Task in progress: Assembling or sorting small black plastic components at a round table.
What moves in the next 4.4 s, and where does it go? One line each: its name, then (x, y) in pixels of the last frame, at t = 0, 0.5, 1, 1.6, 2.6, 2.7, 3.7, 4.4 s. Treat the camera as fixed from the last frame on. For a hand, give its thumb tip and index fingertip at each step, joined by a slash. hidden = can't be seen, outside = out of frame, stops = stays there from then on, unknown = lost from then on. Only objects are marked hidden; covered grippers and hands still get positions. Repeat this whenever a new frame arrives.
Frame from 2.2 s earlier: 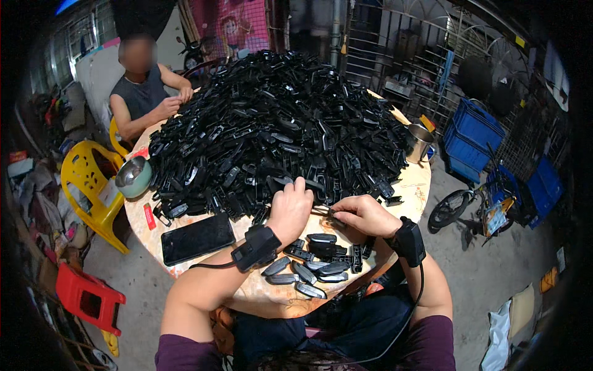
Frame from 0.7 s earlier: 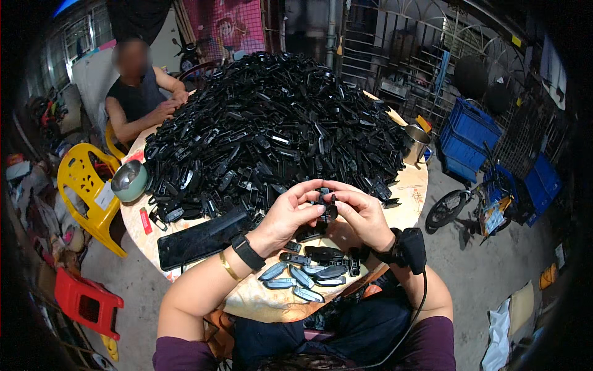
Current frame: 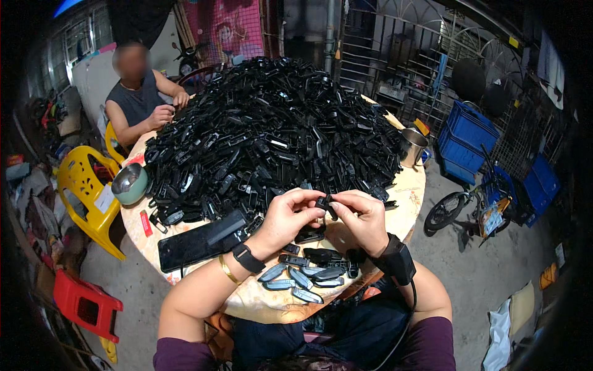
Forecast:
black plastic clip: hidden hidden hidden hidden (311, 223) (313, 224) (318, 204) (305, 207)
left hand: (320, 212)/(325, 196) (317, 210)/(320, 194) (316, 206)/(323, 193) (324, 250)/(323, 243) (289, 228)/(293, 207) (288, 227)/(295, 210) (300, 216)/(298, 202) (298, 208)/(300, 194)
right hand: (334, 205)/(332, 198) (330, 208)/(330, 200) (318, 221)/(321, 208) (332, 224)/(320, 216) (316, 222)/(314, 215) (318, 226)/(316, 219) (325, 200)/(322, 188) (305, 218)/(310, 202)

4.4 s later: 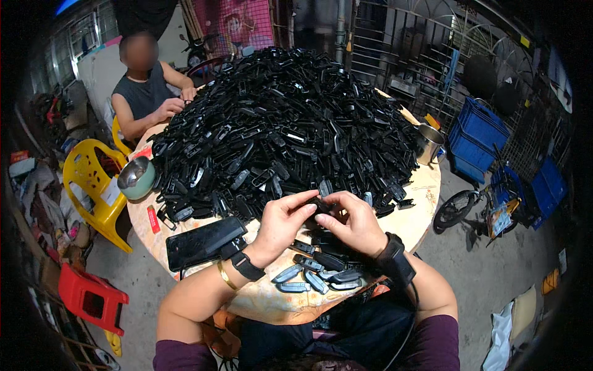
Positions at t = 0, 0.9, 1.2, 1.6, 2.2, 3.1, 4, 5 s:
black plastic clip: (322, 205) (324, 235) (331, 236) hidden hidden hidden hidden hidden
black plastic clip: hidden hidden (339, 219) (312, 214) (314, 204) (321, 212) hidden hidden
black plastic clip: hidden hidden hidden hidden hidden hidden (321, 241) (320, 203)
left hand: (314, 206)/(317, 191) (281, 224)/(283, 214) (278, 233)/(275, 225) (302, 218)/(306, 203) (313, 211)/(312, 195) (310, 212)/(320, 196) (304, 219)/(305, 213) (315, 207)/(321, 191)
right hand: (322, 216)/(327, 199) (334, 242)/(332, 226) (353, 222)/(342, 213) (326, 231)/(326, 222) (321, 222)/(324, 209) (317, 229)/(319, 212) (330, 246)/(330, 235) (331, 218)/(331, 202)

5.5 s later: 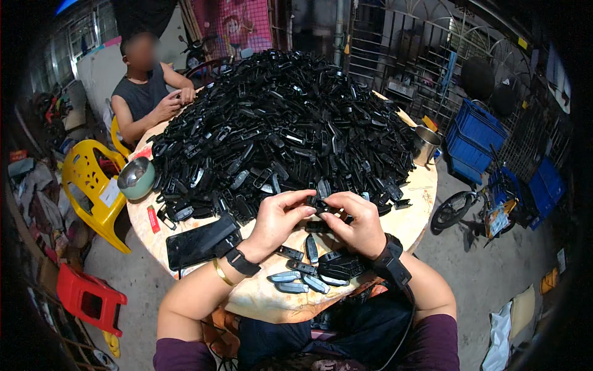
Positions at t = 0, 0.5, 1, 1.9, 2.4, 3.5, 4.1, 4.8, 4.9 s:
black plastic clip: hidden hidden hidden (322, 217) (343, 190) (319, 208) hidden hidden hidden
left hand: (311, 211)/(314, 194) (308, 215)/(319, 204) (327, 232)/(330, 207) (307, 195)/(310, 183) (313, 211)/(310, 201) (308, 208)/(317, 193) (338, 270)/(354, 248) (303, 208)/(300, 199) (307, 204)/(307, 200)
right hand: (326, 216)/(330, 202) (315, 228)/(321, 214) (342, 196)/(343, 186) (329, 223)/(335, 218) (337, 203)/(340, 179) (315, 221)/(319, 206) (349, 227)/(357, 214) (338, 211)/(331, 196) (333, 219)/(326, 202)

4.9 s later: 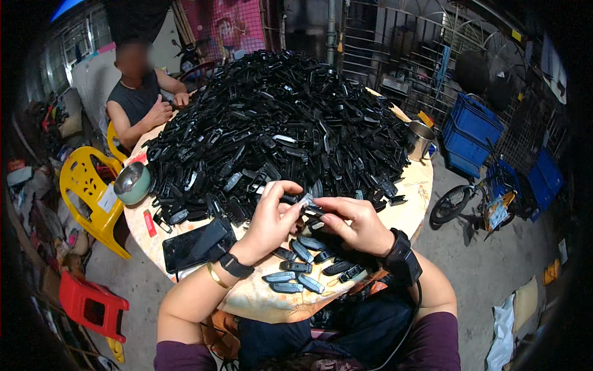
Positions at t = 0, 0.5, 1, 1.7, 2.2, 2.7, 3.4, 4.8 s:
black plastic clip: (312, 208) (311, 209) (311, 204) (319, 224) hidden hidden hidden hidden
black plastic clip: hidden hidden hidden hidden (327, 217) (318, 199) (309, 205) (332, 237)
left hand: (300, 203)/(300, 199) (306, 216)/(311, 198) (304, 212)/(310, 195) (294, 213)/(299, 192) (270, 211)/(278, 198) (301, 218)/(305, 202) (301, 210)/(305, 195) (285, 208)/(298, 197)
right hand: (326, 218)/(318, 201) (325, 209)/(315, 202) (321, 213)/(320, 200) (327, 230)/(323, 217) (324, 233)/(328, 217) (322, 217)/(322, 197) (321, 216)/(318, 198) (328, 220)/(333, 222)

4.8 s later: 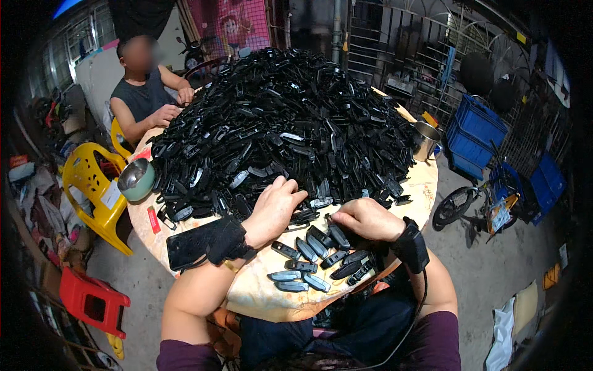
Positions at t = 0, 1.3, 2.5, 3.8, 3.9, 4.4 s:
black plastic clip: hidden hidden hidden (312, 222) (312, 224) (324, 203)
left hand: (291, 206)/(305, 195) (316, 215)/(319, 199) (311, 208)/(322, 196) (298, 231)/(299, 220) (304, 231)/(306, 220) (317, 218)/(317, 204)
right hand: (334, 219)/(339, 221) (329, 208)/(324, 197) (316, 227)/(322, 210) (320, 235)/(319, 225) (320, 232)/(318, 221) (334, 205)/(336, 191)

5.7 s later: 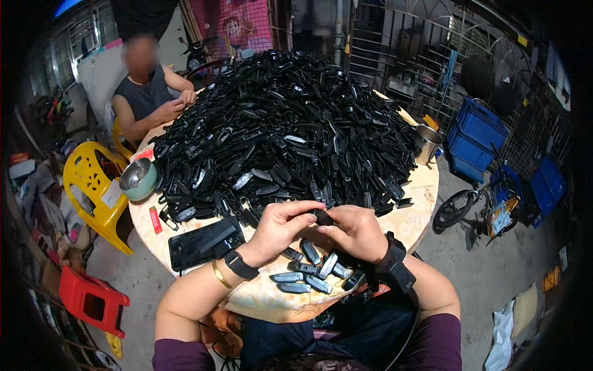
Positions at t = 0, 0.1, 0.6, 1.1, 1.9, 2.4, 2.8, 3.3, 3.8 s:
black plastic clip: hidden hidden (327, 227) (319, 213) (321, 213) (321, 216) (319, 214) (321, 219) (317, 225)
left hand: (313, 219)/(322, 207) (322, 228)/(332, 212) (265, 218)/(264, 208) (312, 214)/(315, 209) (317, 222)/(324, 208) (318, 222)/(326, 207) (319, 225)/(324, 204) (313, 222)/(322, 209) (314, 239)/(318, 206)
right hand: (323, 229)/(326, 216) (334, 233)/(329, 217) (338, 231)/(334, 220) (328, 221)/(324, 207) (325, 229)/(324, 217) (327, 219)/(330, 213) (323, 219)/(328, 212) (316, 234)/(323, 219) (319, 235)/(316, 218)

